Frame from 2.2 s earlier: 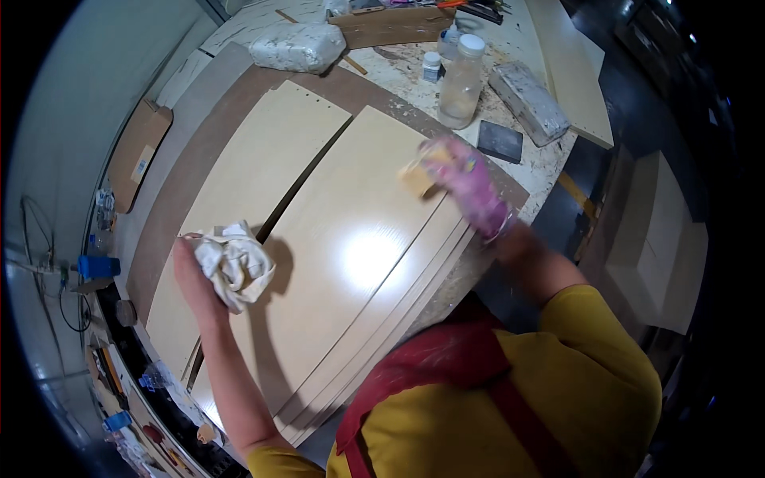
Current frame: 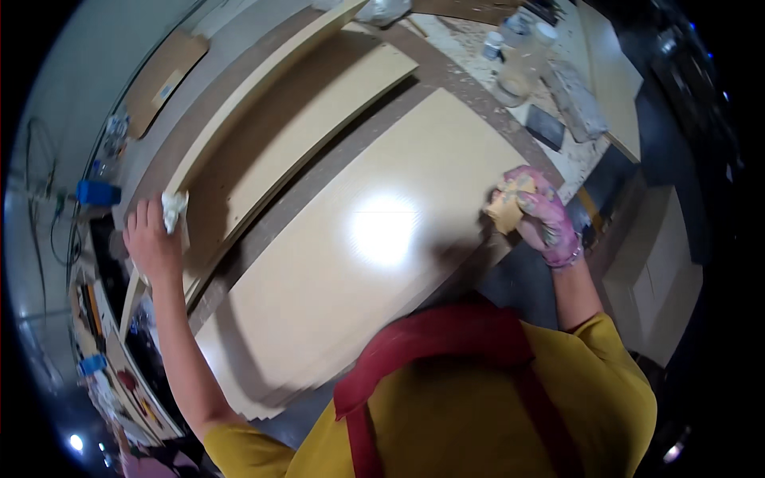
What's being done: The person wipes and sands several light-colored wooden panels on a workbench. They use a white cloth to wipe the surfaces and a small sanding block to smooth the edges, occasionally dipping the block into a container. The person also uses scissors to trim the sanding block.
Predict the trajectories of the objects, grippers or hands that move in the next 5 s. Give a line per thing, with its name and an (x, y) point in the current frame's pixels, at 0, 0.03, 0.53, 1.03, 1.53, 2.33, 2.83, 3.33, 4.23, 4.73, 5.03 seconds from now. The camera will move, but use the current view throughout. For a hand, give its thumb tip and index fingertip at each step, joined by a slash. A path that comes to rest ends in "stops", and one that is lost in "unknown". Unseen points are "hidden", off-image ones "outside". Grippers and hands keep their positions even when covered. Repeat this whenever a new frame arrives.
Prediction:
white cloth: (173, 212) (178, 213) (248, 300) (467, 212) (372, 177) (372, 176) (372, 173) (375, 173) (379, 168) (224, 305) (220, 326)
small yellow sanding block: (506, 207) (506, 206) (547, 177) (586, 160) (464, 82) (456, 93) (535, 173) (531, 176) (518, 197) (422, 296) (483, 231)
light wooden panel: (213, 146) (216, 144) (234, 139) stops
left hand: (170, 216)/(159, 194) (174, 220)/(163, 198) (231, 295)/(205, 282) (447, 207)/(464, 179) (371, 166)/(356, 147) (366, 167)/(354, 147) (366, 160)/(354, 143) (372, 156)/(358, 140) (376, 153)/(362, 137) (219, 295)/(214, 272) (219, 317)/(213, 296)
right hand: (527, 197)/(506, 179) (525, 194)/(504, 177) (564, 169)/(549, 154) (600, 156)/(587, 142) (463, 77)/(461, 73) (454, 91)/(450, 83) (538, 171)/(527, 163) (532, 179)/(535, 162) (516, 198)/(523, 184) (420, 307)/(421, 289) (485, 231)/(494, 219)

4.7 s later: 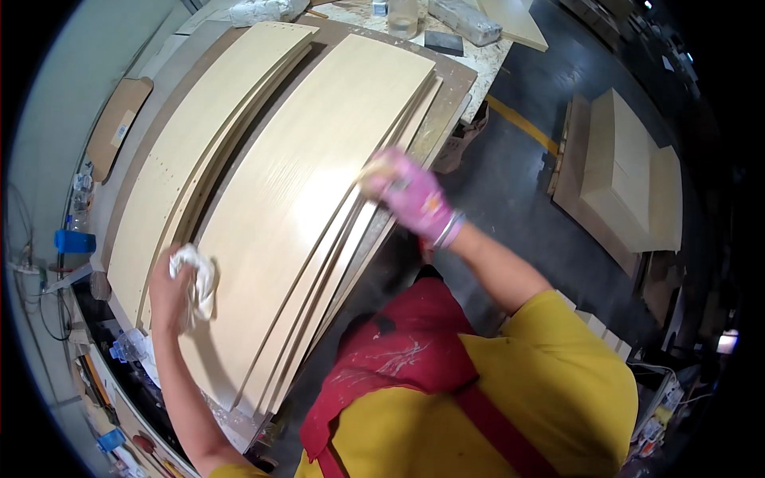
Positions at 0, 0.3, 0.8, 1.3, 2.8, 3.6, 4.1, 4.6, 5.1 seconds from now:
white cloth: (195, 282) (198, 316) (197, 323) (192, 346) hidden (246, 364) (243, 366) (257, 341) (292, 199)
small yellow sanding block: (371, 178) (406, 111) (315, 253) (278, 343) (237, 425) (154, 340) (166, 327) (205, 191) (267, 129)
left hand: (187, 268)/(181, 250) (195, 304)/(186, 284) (191, 317)/(175, 294) (191, 340)/(178, 323) (267, 328)/(243, 312) (270, 334)/(246, 320) (269, 333)/(245, 321) (253, 335)/(232, 316) (283, 198)/(273, 175)
right hand: (370, 185)/(368, 176) (406, 107)/(411, 99) (324, 265)/(310, 264) (283, 353)/(273, 335) (239, 419)/(236, 421) (159, 345)/(154, 335) (174, 328)/(167, 319) (219, 197)/(216, 191) (267, 113)/(265, 111)

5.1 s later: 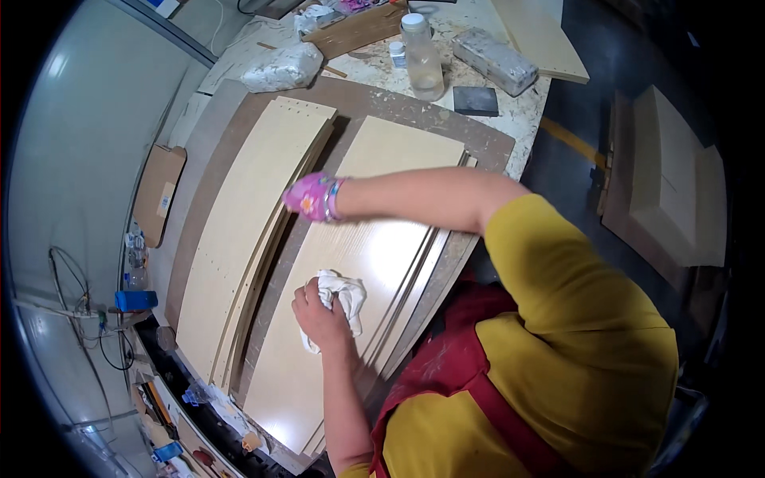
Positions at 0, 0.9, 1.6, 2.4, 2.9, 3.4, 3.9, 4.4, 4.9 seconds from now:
white cloth: (338, 301) (366, 133) (243, 379) (313, 387) (292, 457) (337, 376) (298, 422) (432, 229) (482, 128)
small yellow sanding block: (306, 234) (411, 127) (427, 108) (430, 103) (416, 121) (405, 134) (434, 114) (488, 105) (523, 110)
left hand: (330, 299)/(319, 281) (371, 131)/(345, 126) (244, 384)/(242, 390) (322, 394)/(302, 397) (295, 453)/(290, 462) (358, 363)/(341, 367) (311, 412)/(299, 422) (443, 263)/(426, 231) (475, 140)/(473, 120)
right hand: (304, 213)/(301, 207) (421, 122)/(416, 115) (436, 97)/(429, 90) (433, 93)/(430, 85) (420, 106)/(414, 98) (406, 120)/(400, 115) (444, 101)/(432, 100) (505, 90)/(487, 86) (532, 101)/(517, 103)

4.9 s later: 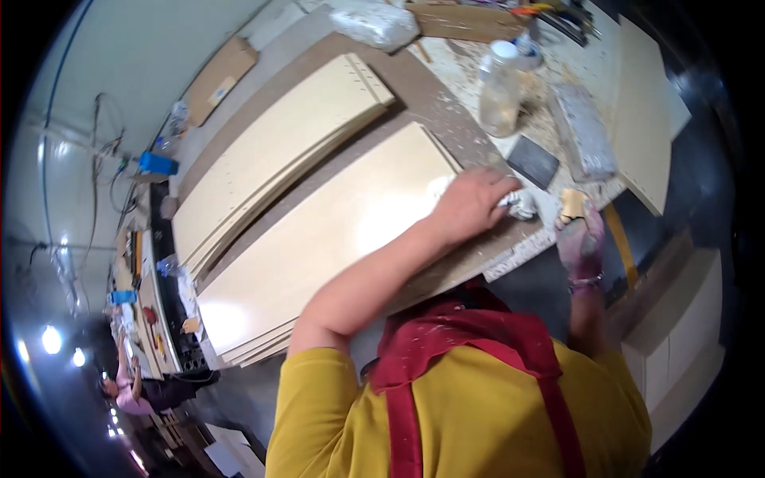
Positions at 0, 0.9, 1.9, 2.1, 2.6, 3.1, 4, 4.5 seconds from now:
white cloth: (512, 201) (297, 303) (308, 304) (306, 308) (306, 326) (249, 335) (270, 209) (219, 267)
small yellow sanding block: (573, 203) (467, 179) (473, 214) (479, 214) (496, 236) (582, 179) (453, 104) (506, 171)
light wooden panel: (332, 239) (343, 238) (333, 238) (330, 243) (337, 251) (334, 253) (350, 247) (345, 255)
left hand: (497, 208)/(508, 187) (313, 324)/(293, 298) (321, 313)/(304, 296) (318, 315)/(307, 299) (326, 331)/(309, 309) (276, 327)/(270, 317) (270, 221)/(267, 215) (225, 268)/(215, 263)
right hand: (587, 201)/(572, 192) (475, 168)/(472, 157) (477, 203)/(473, 192) (484, 199)/(477, 194) (504, 220)/(494, 215) (589, 171)/(564, 162) (467, 102)/(460, 99) (520, 168)/(515, 156)

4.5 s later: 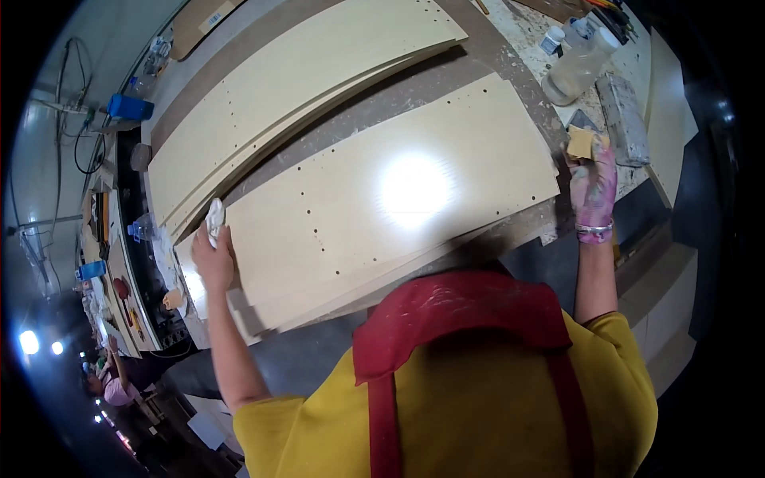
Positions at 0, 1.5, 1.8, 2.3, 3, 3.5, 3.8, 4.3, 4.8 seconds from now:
white cloth: (215, 223) (495, 153) (579, 248) (266, 215) (278, 230) (212, 367) (222, 248) (262, 252) (262, 252)
small yellow sanding block: (581, 142) (655, 208) (636, 202) (563, 181) (521, 140) (517, 142) (446, 138) (171, 277) (168, 290)
left hand: (223, 225)/(209, 218) (522, 205)/(525, 183) (574, 257)/(582, 247) (252, 212)/(240, 194) (259, 215)/(254, 205) (198, 363)/(196, 364) (236, 264)/(219, 259) (155, 314)/(155, 312) (168, 300)/(170, 303)
right hand: (596, 144)/(590, 131) (665, 214)/(662, 201) (648, 209)/(645, 195) (577, 181)/(571, 158) (533, 138)/(530, 123) (531, 136)/(526, 122) (459, 130)/(442, 114) (157, 274)/(163, 262) (161, 284)/(164, 284)

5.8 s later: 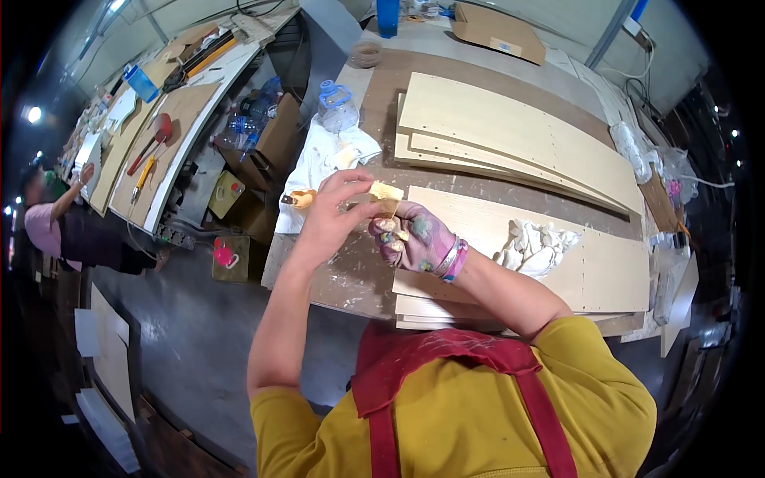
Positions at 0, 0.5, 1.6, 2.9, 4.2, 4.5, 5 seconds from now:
small yellow sanding block: (385, 195) (370, 201) (520, 229) (619, 247) (640, 326) (638, 336) (652, 314)
scissors with orange and yellow handles: hidden hidden (717, 256) (676, 242) (655, 347) (651, 358) (659, 356)
left hand: (371, 209)/(372, 187) (356, 198)/(365, 191) (520, 222)/(520, 220) (622, 244)/(614, 241) (644, 324)/(641, 320) (640, 334)/(638, 330) (653, 313)/(653, 310)
right hand: (388, 200)/(370, 208) (398, 198)/(366, 213) (687, 261)/(682, 250) (678, 245)/(680, 245) (639, 354)/(646, 351) (636, 364)/(639, 366) (645, 362)/(646, 362)

